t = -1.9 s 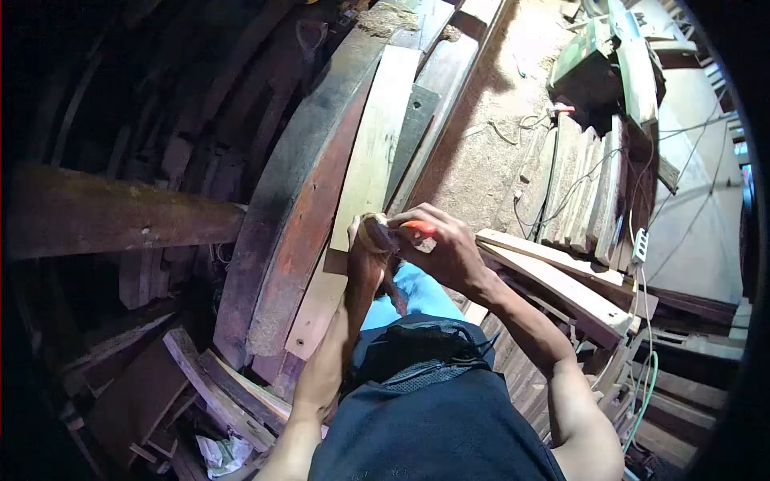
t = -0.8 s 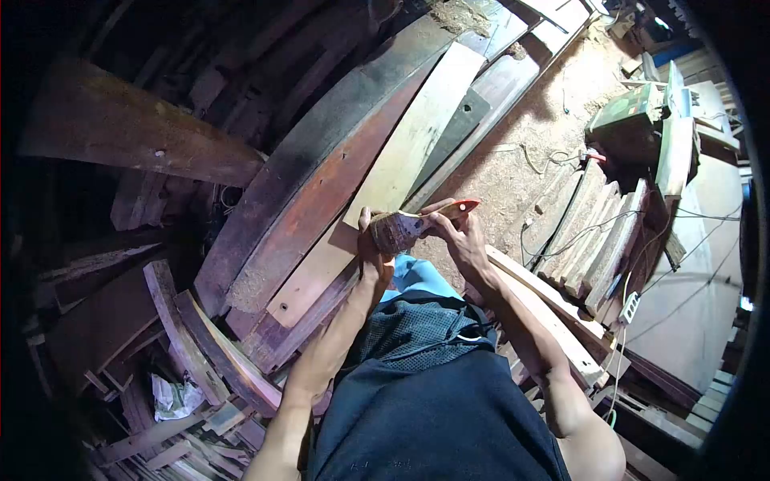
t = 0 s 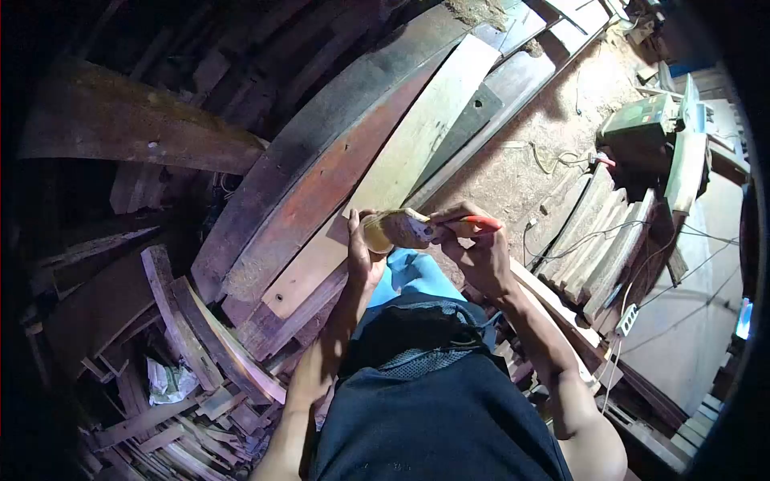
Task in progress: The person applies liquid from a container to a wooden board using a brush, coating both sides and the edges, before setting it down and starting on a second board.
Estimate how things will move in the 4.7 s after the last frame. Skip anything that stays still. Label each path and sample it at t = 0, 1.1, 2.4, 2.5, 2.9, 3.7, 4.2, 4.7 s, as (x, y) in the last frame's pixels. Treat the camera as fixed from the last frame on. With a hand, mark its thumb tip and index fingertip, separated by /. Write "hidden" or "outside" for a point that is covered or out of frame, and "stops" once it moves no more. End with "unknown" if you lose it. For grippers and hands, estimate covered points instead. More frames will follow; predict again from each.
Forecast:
small clear cup of amber liquid: (375, 233) (357, 286) (368, 285) (370, 285) (374, 285) (368, 289) (367, 300) (369, 296)
paintbrush with red-tipped handle: (431, 227) (451, 77) (370, 180) (384, 178) (443, 123) (453, 108) (425, 166) (400, 196)
left hand: (349, 213)/(370, 211) (329, 284)/(344, 268) (339, 286)/(354, 267) (340, 287)/(355, 269) (345, 287)/(360, 269) (340, 291)/(354, 272) (340, 302)/(352, 283) (343, 302)/(354, 282)
right hand: (445, 235)/(437, 223) (445, 81)/(443, 78) (374, 176)/(374, 170) (388, 167)/(386, 164) (438, 127)/(437, 121) (451, 119)/(446, 109) (427, 165)/(423, 162) (407, 209)/(392, 196)

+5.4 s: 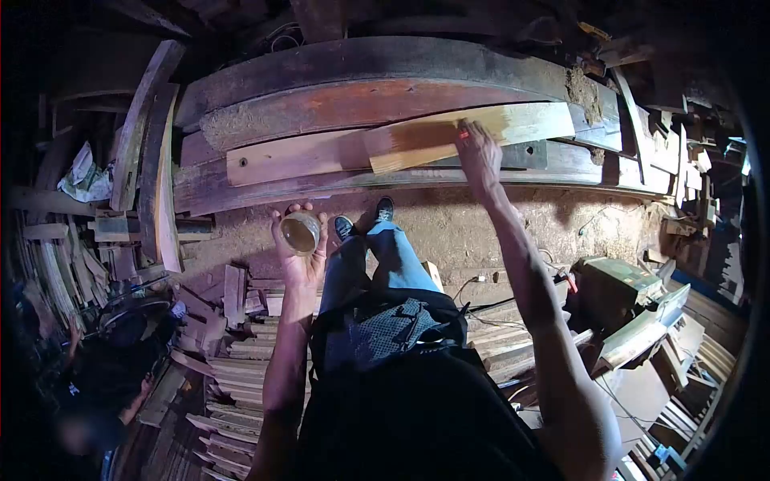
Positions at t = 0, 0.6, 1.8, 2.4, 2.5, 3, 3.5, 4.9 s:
small clear cup of amber liquid: (301, 231) (285, 245) (307, 235) (308, 229) (310, 226) (326, 204) (353, 183) (395, 178)
paintbrush with red-tipped handle: (463, 130) (451, 125) (391, 146) (475, 126) (480, 125) (409, 157) (493, 127) (556, 131)
left hand: (274, 217)/(297, 208) (260, 228)/(282, 221) (282, 216)/(305, 211) (280, 211)/(305, 205) (282, 208)/(307, 201) (294, 186)/(322, 178) (326, 163)/(352, 155) (377, 156)/(398, 148)
right hand: (456, 138)/(458, 129) (444, 123)/(443, 122) (394, 148)/(392, 140) (470, 126)/(474, 127) (470, 129)/(474, 126) (414, 153)/(417, 151) (493, 135)/(495, 122) (560, 128)/(557, 128)

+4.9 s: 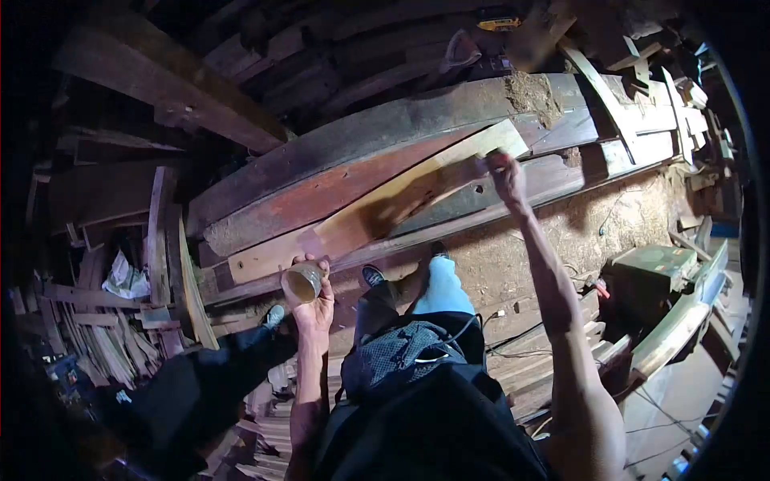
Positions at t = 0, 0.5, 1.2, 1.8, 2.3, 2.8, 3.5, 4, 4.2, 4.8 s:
small clear cup of amber liquid: (302, 283) (364, 271) (384, 275) (386, 282) (393, 275) (396, 270) (391, 265) (392, 267) (395, 268) (400, 254)
paintbrush with red-tipped handle: (485, 165) (439, 191) (483, 170) (539, 130) (460, 175) (511, 129) (517, 108) (469, 141) (517, 107) (484, 145)
left hand: (284, 270)/(299, 259) (343, 262)/(359, 247) (363, 265)/(380, 254) (366, 274)/(381, 259) (371, 267)/(388, 252) (374, 261)/(390, 247) (369, 257)/(386, 242) (373, 255)/(389, 242) (376, 258)/(390, 244) (381, 243)/(397, 230)
right hand: (488, 160)/(486, 160) (443, 188)/(443, 182) (483, 179)/(480, 168) (537, 133)/(536, 131) (461, 172)/(459, 168) (508, 134)/(503, 131) (512, 112)/(512, 108) (470, 134)/(474, 135) (510, 110)/(512, 110) (481, 143)/(485, 144)

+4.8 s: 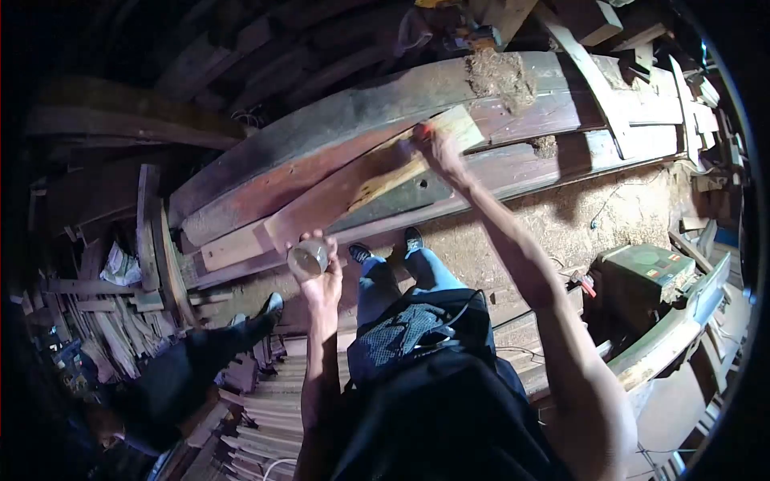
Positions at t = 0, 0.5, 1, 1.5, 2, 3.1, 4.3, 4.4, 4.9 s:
small clear cup of amber liquid: (308, 259) (336, 233) (347, 220) (347, 215) (347, 223) (355, 230) (346, 237) (345, 239) (345, 249)
paintbrush with red-tipped handle: (415, 138) (368, 216) (366, 232) (358, 227) (362, 225) (359, 217) (348, 249) (351, 250) (364, 239)
left hand: (289, 249)/(305, 236) (307, 227)/(328, 215) (317, 218)/(342, 203) (320, 215)/(349, 200) (319, 220)/(341, 206) (329, 227)/(347, 209) (323, 235)/(342, 225) (323, 236)/(339, 226) (323, 238)/(334, 229)
right hand: (411, 137)/(418, 138) (391, 235)/(389, 209) (374, 253)/(373, 222) (367, 247)/(360, 224) (365, 241)/(368, 219) (357, 230)/(365, 217) (355, 262)/(352, 243) (360, 260)/(356, 243) (380, 235)/(379, 225)

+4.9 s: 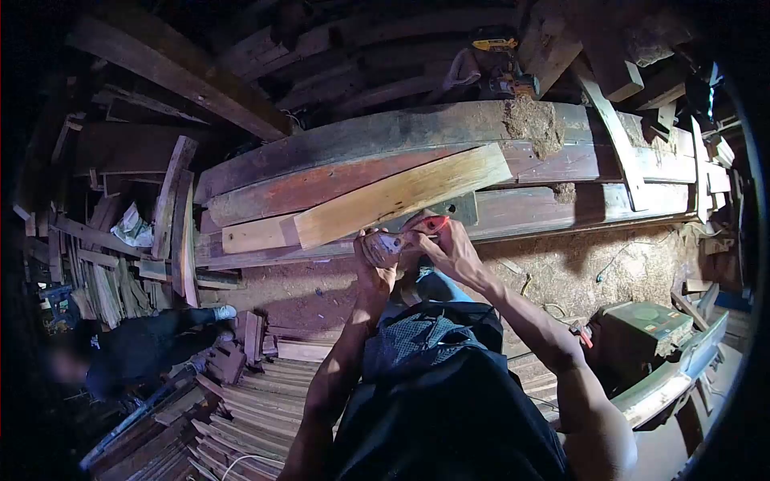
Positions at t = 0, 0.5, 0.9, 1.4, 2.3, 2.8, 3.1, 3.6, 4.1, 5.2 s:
small clear cup of amber liquid: (375, 250) (376, 248) (378, 250) (365, 254) (351, 251) (348, 251) (348, 254) (348, 262) (346, 264) (290, 285)
paintbrush with red-tipped handle: (401, 239) (399, 247) (435, 225) (473, 174) (502, 178) (428, 169) (503, 138) (416, 170) (480, 172) (334, 235)
left hand: (357, 236)/(369, 230) (356, 237)/(368, 229) (357, 245)/(364, 233) (345, 243)/(355, 236) (336, 238)/(347, 231) (335, 238)/(348, 230) (334, 244)/(346, 236) (336, 250)/(348, 241) (332, 253)/(343, 243) (278, 277)/(287, 267)
right hand: (417, 238)/(416, 230) (414, 256)/(412, 239) (449, 234)/(448, 218) (483, 171)/(483, 168) (502, 177)/(504, 175) (431, 170)/(434, 163) (498, 136)/(499, 137) (419, 170)/(421, 163) (475, 178)/(475, 173) (341, 240)/(339, 227)

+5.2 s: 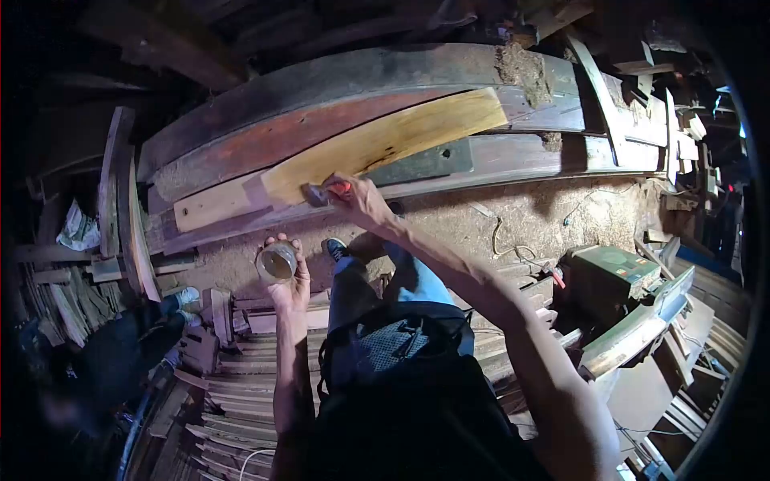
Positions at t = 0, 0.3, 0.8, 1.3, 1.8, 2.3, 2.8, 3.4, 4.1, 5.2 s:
small clear cup of amber liquid: (277, 262) (253, 279) (238, 299) (243, 301) (246, 295) (269, 275) (273, 255) (287, 256) (296, 255) (300, 261)
paintbrush with red-tipped handle: (326, 191) (405, 157) (254, 213) (310, 152) (324, 163) (349, 179) (427, 137) (425, 106) (427, 106) (443, 93)
left hand: (260, 255)/(270, 240) (238, 273)/(246, 258) (223, 289)/(232, 282) (228, 289)/(236, 283) (231, 284)/(242, 274) (251, 261)/(264, 253) (257, 242)/(270, 233) (269, 240)/(282, 233) (274, 242)/(286, 232) (279, 247)/(293, 238)
right hand: (336, 196)/(332, 181) (406, 160)/(403, 153) (261, 219)/(258, 209) (305, 155)/(303, 147) (324, 161)/(332, 159) (347, 194)/(345, 176) (426, 137)/(428, 133) (387, 150)/(368, 116) (399, 159)/(367, 117) (407, 129)/(404, 117)

